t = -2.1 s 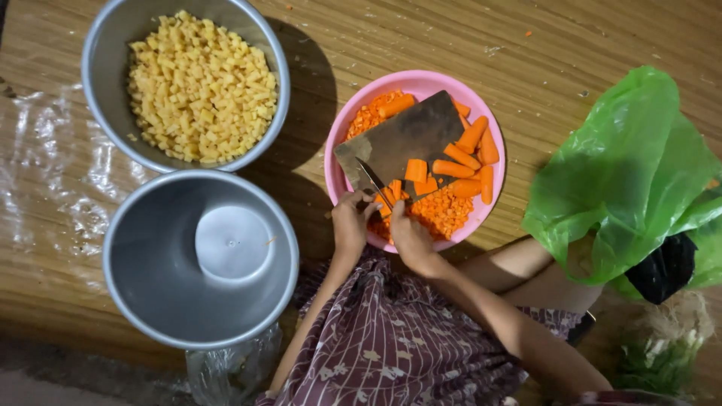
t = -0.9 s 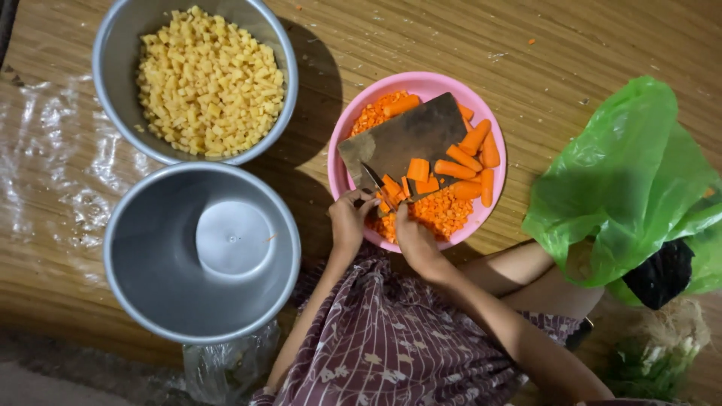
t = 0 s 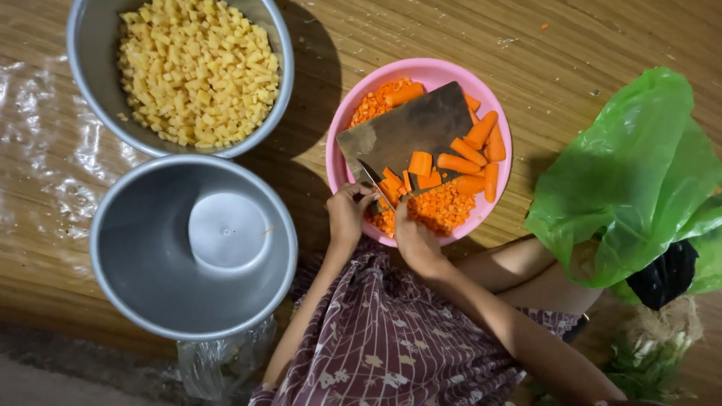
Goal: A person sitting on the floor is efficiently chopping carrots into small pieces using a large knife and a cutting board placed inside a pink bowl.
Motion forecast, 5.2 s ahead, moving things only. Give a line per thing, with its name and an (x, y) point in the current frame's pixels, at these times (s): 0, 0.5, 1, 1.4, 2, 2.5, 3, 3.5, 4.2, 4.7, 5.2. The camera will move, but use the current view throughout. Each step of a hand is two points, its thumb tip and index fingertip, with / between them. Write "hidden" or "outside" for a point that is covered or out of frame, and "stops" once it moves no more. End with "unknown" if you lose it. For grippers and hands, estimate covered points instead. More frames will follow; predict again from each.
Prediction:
kitchen knife with dark handle: (380, 189) (387, 177) (479, 203) (479, 213) (470, 214) (471, 214) (469, 213) (463, 212) (462, 213) (454, 213) (455, 215)
bunch of carrot sticks: (389, 189) (389, 192) (404, 188) (411, 183) (407, 184) (402, 185) (412, 182) (412, 183) (401, 184) (397, 180) (395, 181)
left hand: (381, 197)/(374, 194) (383, 195)/(373, 191) (425, 209)/(411, 167) (403, 202)/(407, 199) (393, 202)/(406, 187) (386, 206)/(397, 187) (408, 198)/(413, 195) (415, 202)/(417, 198) (392, 207)/(391, 200) (384, 198)/(383, 189) (388, 212)/(375, 200)
right hand: (401, 230)/(398, 220) (393, 212)/(407, 193) (477, 238)/(488, 230) (475, 244)/(485, 236) (471, 249)/(478, 239) (473, 248)/(480, 240) (469, 247)/(476, 237) (465, 248)/(472, 237) (464, 251)/(472, 239) (457, 248)/(463, 237) (457, 248)/(465, 236)

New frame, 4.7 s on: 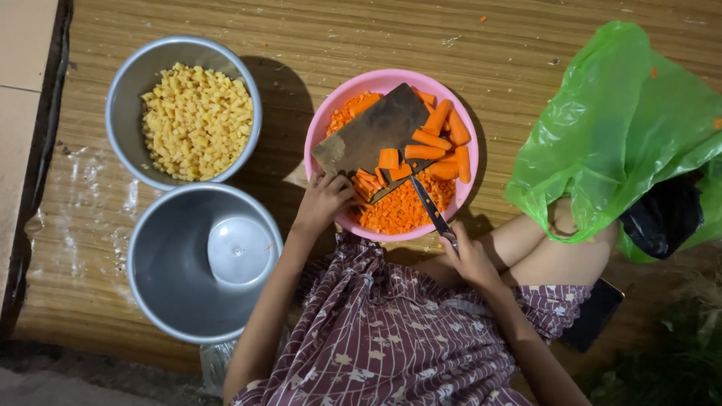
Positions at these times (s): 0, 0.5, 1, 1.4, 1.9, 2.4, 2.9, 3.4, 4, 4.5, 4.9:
kitchen knife with dark handle: (432, 209) (432, 209) (427, 210) (433, 212) (439, 217) (423, 207) (390, 193) (386, 185) (386, 186) (379, 182) (370, 184)
bunch of carrot sticks: (365, 185) (364, 186) (364, 186) (362, 188) (372, 191) (377, 194) (378, 189) (377, 187) (373, 187) (371, 186) (366, 188)
left hand: (355, 203)/(351, 195) (366, 216)/(350, 207) (357, 199)/(349, 204) (346, 197)/(360, 164) (359, 219)/(388, 175) (379, 210)/(381, 173) (386, 200)/(364, 172) (388, 198)/(367, 169) (386, 199)/(356, 171) (378, 200)/(361, 181) (371, 198)/(359, 184)
right hand: (440, 242)/(446, 231) (438, 242)/(447, 229) (437, 244)/(443, 232) (440, 246)/(449, 233) (446, 250)/(455, 237) (434, 241)/(438, 219) (405, 236)/(400, 212) (405, 224)/(397, 200) (405, 220)/(398, 201) (401, 220)/(394, 198) (392, 220)/(386, 212)

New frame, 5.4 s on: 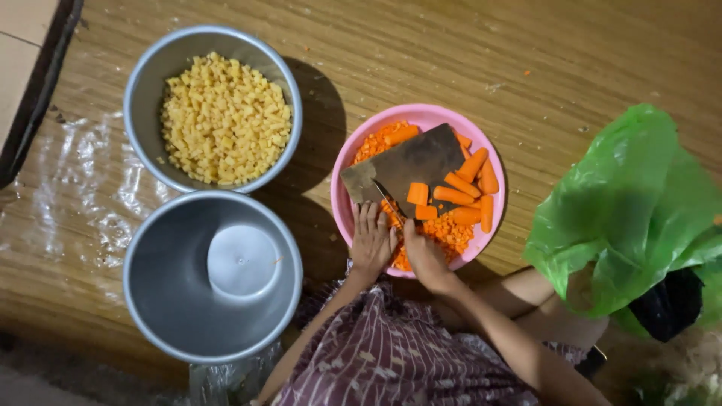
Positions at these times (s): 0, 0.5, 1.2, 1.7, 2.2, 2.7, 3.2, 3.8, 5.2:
kitchen knife with dark handle: (393, 205) (393, 211) (382, 203) (388, 209) (376, 215) (389, 203) (381, 210) (390, 207) (379, 203)
bunch of carrot sticks: (389, 212) (387, 213) (384, 209) (381, 215) (381, 215) (376, 216) stops
left hand: (394, 228)/(384, 215) (390, 226)/(379, 212) (388, 226)/(378, 213) (384, 226)/(375, 210) (380, 226)/(370, 213) (377, 225)/(364, 210) (373, 226)/(364, 216) (367, 221)/(362, 220) (369, 224)/(373, 225)
right hand: (411, 240)/(408, 226) (411, 251)/(405, 229) (398, 239)/(396, 225) (400, 244)/(407, 226) (394, 247)/(392, 241) (402, 231)/(408, 216) (396, 247)/(395, 226) (400, 227)/(403, 210) (401, 243)/(397, 224)

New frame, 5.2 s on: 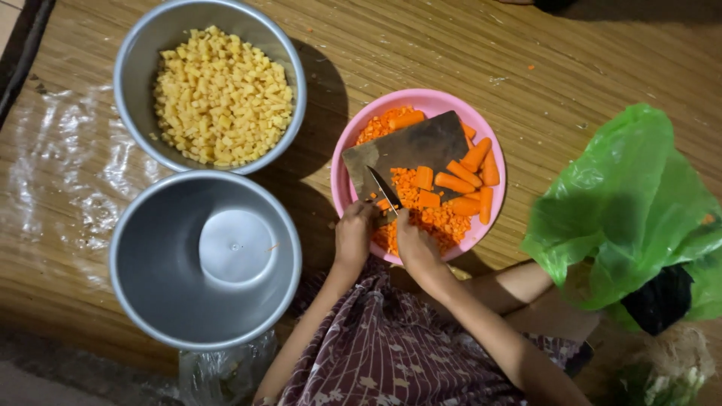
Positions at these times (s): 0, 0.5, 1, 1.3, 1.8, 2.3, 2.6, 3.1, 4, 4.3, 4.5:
kitchen knife with dark handle: (387, 194) (377, 192) (376, 192) (375, 194) (373, 191) (383, 197) (450, 220) (469, 230) (435, 203) (450, 221) (458, 217)
flat square carrot slice: (424, 177) (424, 177) (424, 177) (424, 177) (424, 177) (424, 177) (424, 177) (400, 182) (359, 193) (358, 204) (379, 233)
left hand: (375, 215)/(379, 216) (372, 214)/(376, 215) (373, 219)/(372, 217) (370, 220)/(370, 217) (362, 218)/(366, 211) (377, 224)/(374, 215) (428, 200)/(425, 174) (439, 216)/(436, 201) (366, 202)/(358, 206) (365, 210)/(361, 223) (382, 238)/(382, 247)
right hand: (408, 236)/(404, 217) (394, 225)/(392, 221) (390, 216)/(388, 222) (388, 221)/(390, 221) (384, 211)/(385, 226) (391, 231)/(406, 213) (455, 253)/(463, 248) (465, 260)/(473, 255) (424, 231)/(431, 223) (443, 250)/(448, 250) (454, 248)/(457, 246)

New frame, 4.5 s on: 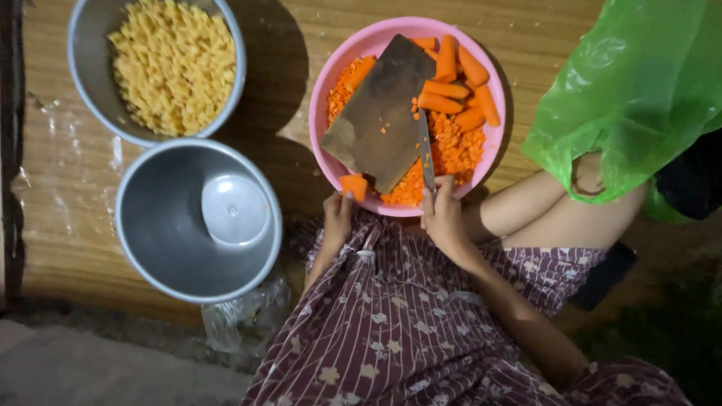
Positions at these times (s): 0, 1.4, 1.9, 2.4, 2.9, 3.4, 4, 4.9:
kitchen knife with dark handle: (426, 155) (401, 155) (392, 156) (393, 156) (392, 157) (387, 161) (382, 160) (407, 149)
flat square carrot slice: (354, 187) (393, 166) (392, 169) (390, 168) (389, 170) (389, 171) (385, 170) (380, 165)
left hand: (349, 194)/(355, 202) (394, 172)/(389, 160) (391, 174)/(384, 171) (389, 174)/(382, 172) (387, 176)/(382, 174) (385, 179)/(382, 176) (388, 178)/(382, 176) (384, 170)/(377, 166)
right hand: (426, 190)/(431, 187) (408, 188)/(413, 176) (410, 191)/(411, 177) (410, 197)/(412, 177) (409, 199)/(410, 178) (406, 202)/(407, 179) (403, 201)/(403, 178) (413, 188)/(421, 173)

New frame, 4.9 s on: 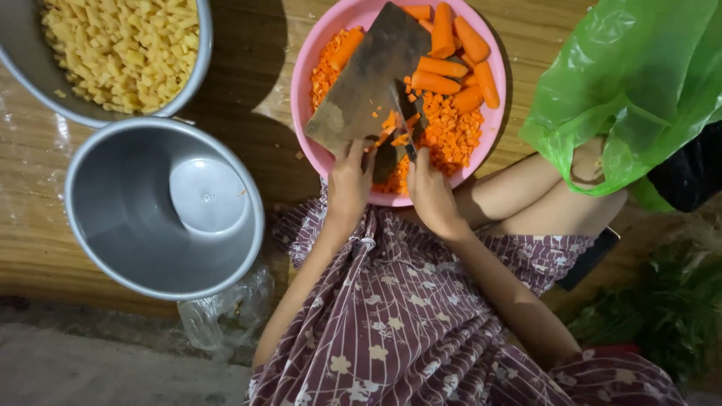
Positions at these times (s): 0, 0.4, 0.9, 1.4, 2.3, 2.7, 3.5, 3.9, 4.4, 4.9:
kitchen knife with dark handle: (404, 124) (395, 128) (388, 144) (397, 130) (365, 138) (364, 142) (443, 108) (381, 146) (376, 141) (368, 139)
flat square carrot slice: (373, 142) (366, 140) (357, 140) (359, 144) (362, 144) (367, 144) (390, 112) stops
left hand: (379, 151)/(371, 145) (367, 149)/(358, 146) (351, 145)/(342, 141) (357, 149)/(355, 143) (367, 152)/(365, 154) (363, 156)/(362, 156) (400, 167)/(400, 140) (379, 164)/(373, 161) stops
right hand: (409, 169)/(418, 152) (406, 171)/(413, 155) (401, 183)/(407, 166) (407, 174)/(412, 154) (388, 182)/(385, 154) (389, 187)/(386, 162) (439, 158)/(450, 140) (390, 181)/(397, 163) (389, 176)/(393, 158) (389, 181)/(389, 160)

